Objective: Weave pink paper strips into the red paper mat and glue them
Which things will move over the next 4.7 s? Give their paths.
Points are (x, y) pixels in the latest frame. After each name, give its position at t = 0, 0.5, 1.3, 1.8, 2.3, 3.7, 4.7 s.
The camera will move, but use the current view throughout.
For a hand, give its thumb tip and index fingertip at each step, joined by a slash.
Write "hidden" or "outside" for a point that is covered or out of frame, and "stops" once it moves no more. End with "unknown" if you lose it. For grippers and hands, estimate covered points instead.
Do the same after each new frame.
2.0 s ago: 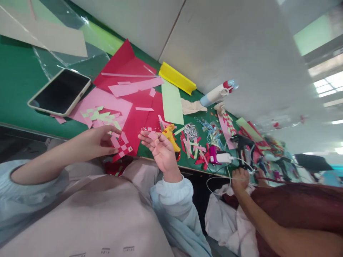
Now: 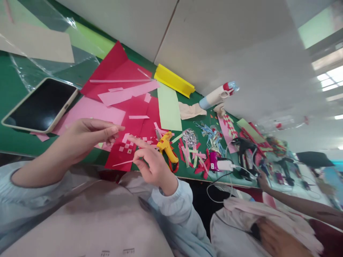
short pink paper strip: (123, 163) (119, 167) (120, 169) (125, 164) (125, 161) (114, 174) (152, 153)
left hand: (120, 132)/(117, 131) (116, 140)/(112, 142) (110, 151)/(91, 158) (106, 168)/(87, 176) unknown
right hand: (136, 160)/(133, 167) (132, 164)/(124, 173) (133, 165)/(127, 170) (141, 161)/(131, 167) (141, 158)/(132, 164) (125, 170)/(124, 173) (156, 160)/(150, 164)

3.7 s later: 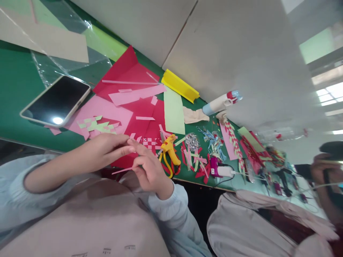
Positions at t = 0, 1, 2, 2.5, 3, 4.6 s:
short pink paper strip: (122, 171) (159, 154) (138, 186) (137, 191) (134, 191) (146, 146)
left hand: (133, 147)/(121, 154) (92, 135)/(92, 143) (95, 176)/(93, 178) unknown
right hand: (133, 168)/(131, 171) (163, 160)/(156, 164) (134, 187)/(135, 192) (137, 190)/(138, 192) (136, 187)/(137, 189) (154, 148)/(152, 152)

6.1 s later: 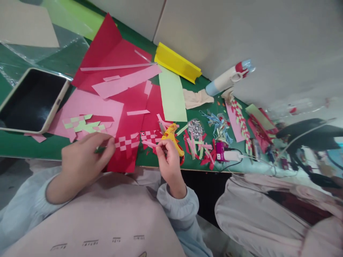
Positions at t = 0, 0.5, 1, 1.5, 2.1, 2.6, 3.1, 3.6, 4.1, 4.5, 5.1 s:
red and pink woven paper mat: (126, 142) (119, 141) (120, 143) (110, 158) (116, 153) (118, 152) (124, 143) (121, 137) stops
short pink paper strip: (150, 143) (144, 151) (142, 146) (135, 157) (131, 154) (139, 151) (138, 145) (123, 147) (108, 154) (106, 155) (118, 139)
left hand: (110, 140)/(110, 140) (99, 133)/(103, 142) (99, 135)/(104, 138) (82, 159)/(93, 154) (95, 158)/(102, 150) (102, 152)/(104, 153) (111, 143)/(108, 148) (99, 137)/(96, 133) (100, 155)/(104, 144) (100, 155)/(105, 143) (95, 152)/(103, 141)
right hand: (158, 146)/(158, 150) (149, 151)/(148, 153) (146, 145)/(147, 149) (138, 155)/(140, 157) (136, 152)/(138, 155) (142, 150)/(143, 152) (143, 145)/(144, 149) (132, 147)/(132, 151) (117, 151)/(110, 150) (116, 151)/(110, 150) (122, 139)/(125, 143)

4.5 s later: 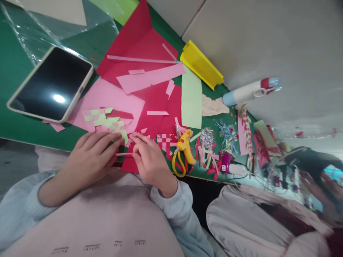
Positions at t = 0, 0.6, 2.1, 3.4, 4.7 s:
short pink paper strip: (124, 154) (138, 139) (126, 134) stops
left hand: (116, 152)/(124, 141) (112, 149)/(122, 138) (109, 148)/(121, 136) (113, 146)/(120, 136) (114, 146)/(124, 136)
right hand: (135, 153)/(128, 149) (143, 141)/(144, 145) (133, 136)/(133, 142) (129, 135)/(132, 143) (134, 137)/(129, 138)

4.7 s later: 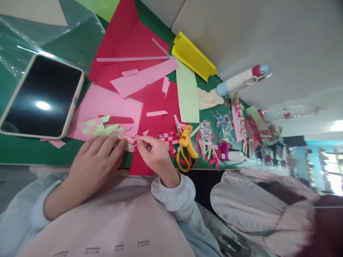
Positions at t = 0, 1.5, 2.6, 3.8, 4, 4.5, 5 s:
left hand: (119, 153)/(127, 142) (121, 144)/(122, 142) (122, 145)/(122, 141) (127, 158)/(131, 144) stops
right hand: (138, 142)/(133, 143) (137, 146)/(132, 141) (135, 146)/(130, 141) (140, 142)/(131, 141) (139, 142)/(132, 142) (137, 134)/(133, 135) (136, 133)/(131, 135)

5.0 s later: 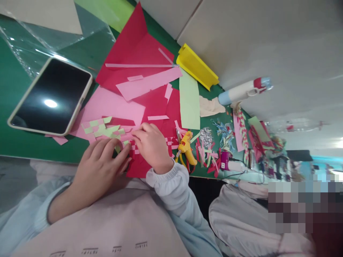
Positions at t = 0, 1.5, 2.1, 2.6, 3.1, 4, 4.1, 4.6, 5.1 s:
short pink paper strip: (127, 137) (134, 151) (133, 152) (137, 162) (136, 168) (134, 169) (134, 169) (130, 155) hidden
left hand: (126, 159)/(131, 146) (120, 161)/(122, 159) (119, 159)/(121, 156) unknown
right hand: (136, 135)/(132, 137) (150, 159)/(138, 158) (147, 164)/(141, 166) (146, 174)/(144, 180) (143, 169)/(136, 169) (140, 171)/(133, 168) (137, 170)/(131, 168) (138, 155)/(132, 155) (156, 97)/(155, 100)

